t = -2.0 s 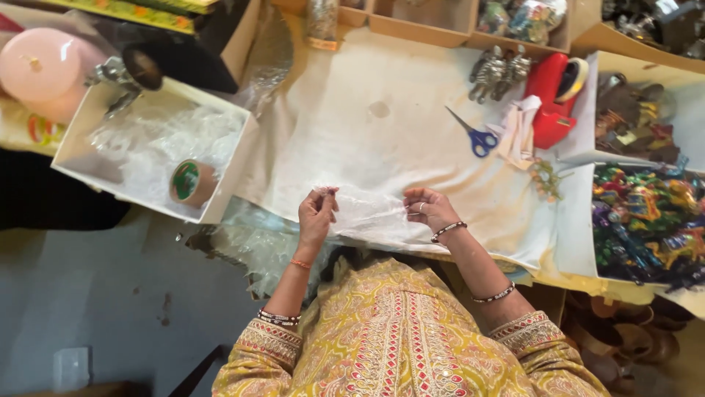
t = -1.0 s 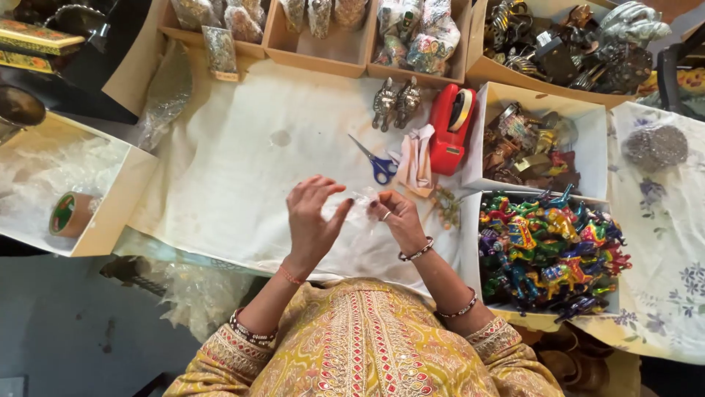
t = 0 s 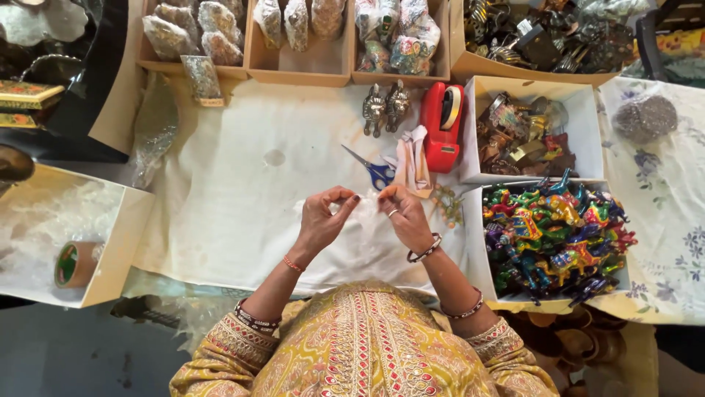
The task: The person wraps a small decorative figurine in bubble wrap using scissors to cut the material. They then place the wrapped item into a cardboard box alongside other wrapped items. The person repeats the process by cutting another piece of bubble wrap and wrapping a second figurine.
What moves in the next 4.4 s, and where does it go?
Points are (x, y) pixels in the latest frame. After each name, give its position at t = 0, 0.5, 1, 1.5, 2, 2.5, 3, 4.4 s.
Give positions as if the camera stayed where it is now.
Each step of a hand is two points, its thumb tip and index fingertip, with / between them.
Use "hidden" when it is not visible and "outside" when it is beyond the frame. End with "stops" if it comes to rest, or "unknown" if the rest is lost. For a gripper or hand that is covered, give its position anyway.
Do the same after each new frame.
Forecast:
clear plastic wrap sheet: (365, 215) (353, 209) (351, 210) (337, 223) (337, 226) (337, 219) (340, 203) (319, 196)
left hand: (357, 196)/(354, 198) (341, 199)/(341, 201) (343, 212)/(343, 203) (315, 188)/(318, 191) (316, 186)/(311, 171) (323, 191)/(322, 199) (308, 210)/(313, 200) (269, 178)/(268, 177)
right hand: (382, 201)/(381, 200) (378, 190)/(367, 187) (365, 198)/(357, 198) (369, 207)/(365, 205) (363, 199)/(363, 206) (361, 206)/(360, 209) (377, 183)/(372, 188) (364, 177)/(365, 184)

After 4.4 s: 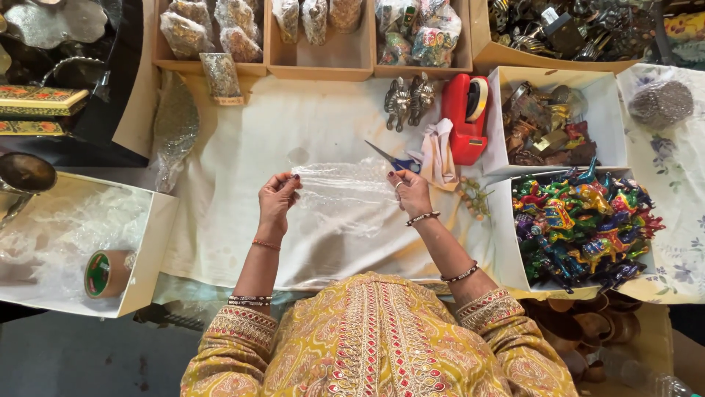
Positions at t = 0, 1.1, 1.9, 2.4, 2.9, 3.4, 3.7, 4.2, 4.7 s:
clear plastic wrap sheet: (346, 193) (353, 192) (310, 199) (282, 200) (281, 201) (286, 199) stops
blue-handled scissors: (395, 161) (395, 161) (393, 163) (389, 184) (365, 207) (345, 214) (349, 213) (350, 210) (375, 187)
left hand: (296, 176)/(294, 175) (328, 226)/(341, 213) (331, 243)/(347, 223) (326, 196)/(312, 206) (331, 208)/(314, 179) (319, 220)/(330, 193) (316, 221)/(330, 196) (316, 222)/(333, 202) (314, 221)/(334, 204)
right hand: (390, 172)/(390, 179) (393, 195)/(394, 199) (404, 177)/(400, 166) (391, 198)/(402, 185) (369, 221)/(369, 213) (349, 223)/(347, 229) (355, 221)/(349, 224) (354, 217)/(348, 219) (375, 195)/(369, 197)

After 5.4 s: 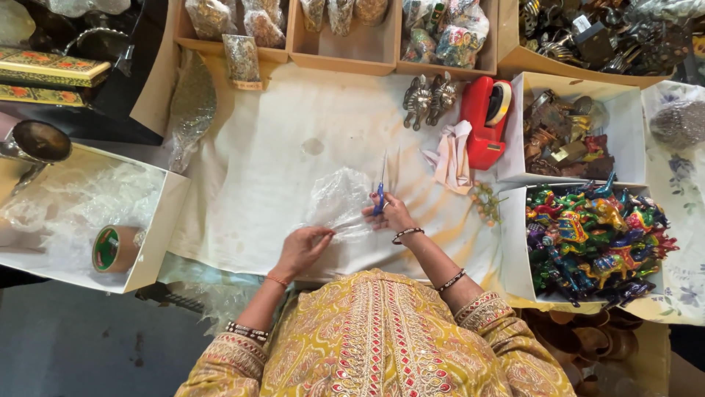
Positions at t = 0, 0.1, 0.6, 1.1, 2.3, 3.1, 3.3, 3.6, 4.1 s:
clear plastic wrap sheet: (339, 204) (339, 206) (342, 208) (355, 200) (330, 186) (327, 197) (327, 199) (326, 198) (321, 198)
blue-handled scissors: (381, 190) (380, 189) (377, 189) (385, 200) (366, 210) (361, 216) (357, 215) (356, 212) (351, 213)
left hand: (331, 237)/(333, 235) (314, 232)/(316, 230) (315, 190)/(303, 176) (340, 181)/(343, 178) (311, 172)/(316, 170) (316, 179)/(319, 183) (317, 183)/(318, 186) stops
right hand: (375, 195)/(370, 196) (375, 195)/(370, 196) (372, 197)/(368, 197) (386, 219)/(382, 201) (378, 232)/(368, 215) (376, 237)/(365, 217) (368, 241)/(363, 216) (363, 238)/(362, 212) (361, 238)/(361, 212)

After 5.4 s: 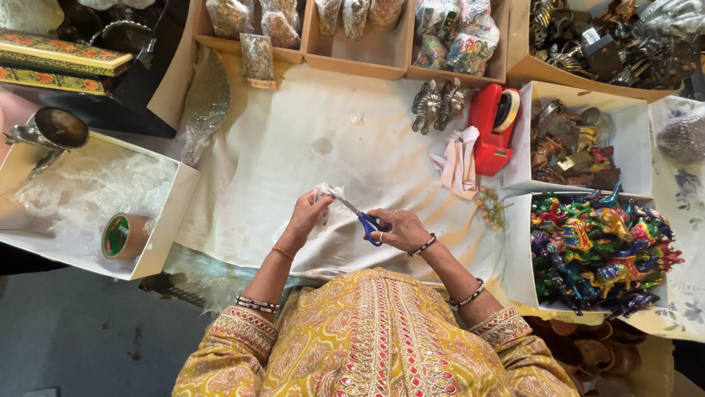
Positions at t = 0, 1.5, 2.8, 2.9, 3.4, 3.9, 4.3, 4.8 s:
clear plastic wrap sheet: (326, 204) (332, 222) (357, 230) (359, 227) (354, 218) (353, 208) (347, 208) (356, 205)
blue-handled scissors: (361, 217) (366, 216) (381, 195) (379, 195) (396, 187) (394, 189) (395, 188) (401, 181)
clear plastic offcut: hidden (285, 230) (192, 217) stops
left hand: (331, 198)/(332, 202) (337, 210)/(338, 212) (353, 202)/(354, 202) (359, 208)/(359, 201) (347, 203)/(341, 192) (330, 185)/(330, 188) (319, 175)/(323, 174) (342, 190)/(337, 170)
right hand: (371, 237)/(368, 214) (373, 233)/(366, 220) (370, 209)/(377, 193) (369, 208)/(376, 192) (383, 202)/(389, 188) (381, 203)/(388, 190) (380, 202)/(389, 189) (381, 195)/(392, 183)

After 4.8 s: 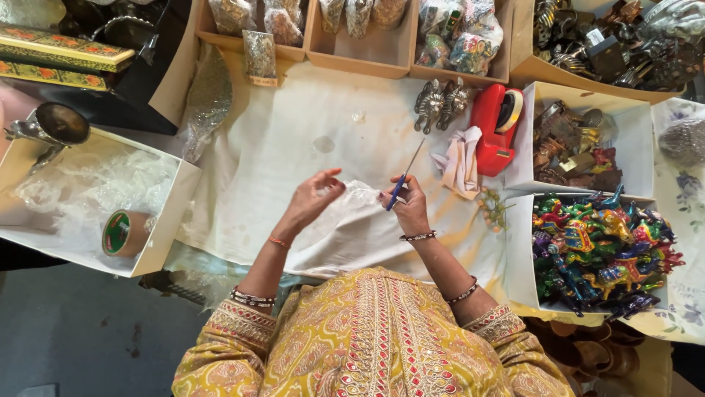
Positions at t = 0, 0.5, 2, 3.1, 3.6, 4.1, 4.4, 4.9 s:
clear plastic wrap sheet: (357, 204) (367, 192) (339, 219) (341, 239) (341, 239) (345, 227) (338, 219) (337, 206)
blue-handled scissors: (402, 180) (394, 186) (366, 223) (374, 208) (392, 197) (399, 192) stops
left hand: (343, 188)/(338, 169) (358, 195)/(357, 198) (336, 196)/(335, 205) (328, 201)/(328, 206) (355, 210)/(358, 208) (342, 212)/(344, 204) (283, 182)/(283, 177) (212, 204)/(213, 195)
right hand: (382, 194)/(392, 182) (377, 201)/(386, 187) (376, 240)/(362, 223) (376, 228)/(381, 208) (392, 210)/(397, 201) (375, 211)/(377, 211) (382, 209)/(385, 213) (386, 208)/(387, 211)

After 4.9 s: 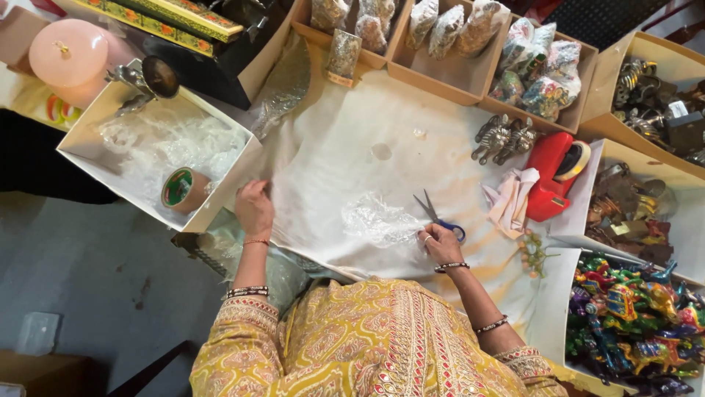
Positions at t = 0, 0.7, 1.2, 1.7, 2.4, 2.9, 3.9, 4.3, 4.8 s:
clear plastic wrap sheet: (381, 221) (386, 216) (380, 223) (392, 238) (373, 220) (375, 218) (387, 210) (367, 215) (398, 208)
blue-handled scissors: (438, 219) (438, 219) (438, 219) (438, 219) (438, 219) (438, 219) (429, 218) (456, 255) (477, 288)
clear plastic offcut: (253, 182) (184, 121) hidden hidden hidden hidden hidden hidden hidden
tiny plastic scrap: (420, 133) (420, 133) (420, 133) (412, 130) (187, 127) hidden hidden hidden hidden
left hand: (262, 188)/(265, 179) (190, 118)/(182, 102) (373, 144)/(380, 129) (420, 159)/(422, 138) (190, 121)/(190, 119) (223, 137)/(204, 125) (374, 228)/(375, 197) (369, 224)/(370, 197) (396, 222)/(401, 208)
right hand: (421, 233)/(422, 237) (422, 233)/(423, 238) (409, 246)/(414, 247) (414, 241)/(415, 244) (412, 240)/(414, 244) (413, 240)/(414, 244) (429, 228)/(432, 215) (455, 266)/(459, 256) (471, 277)/(478, 271)

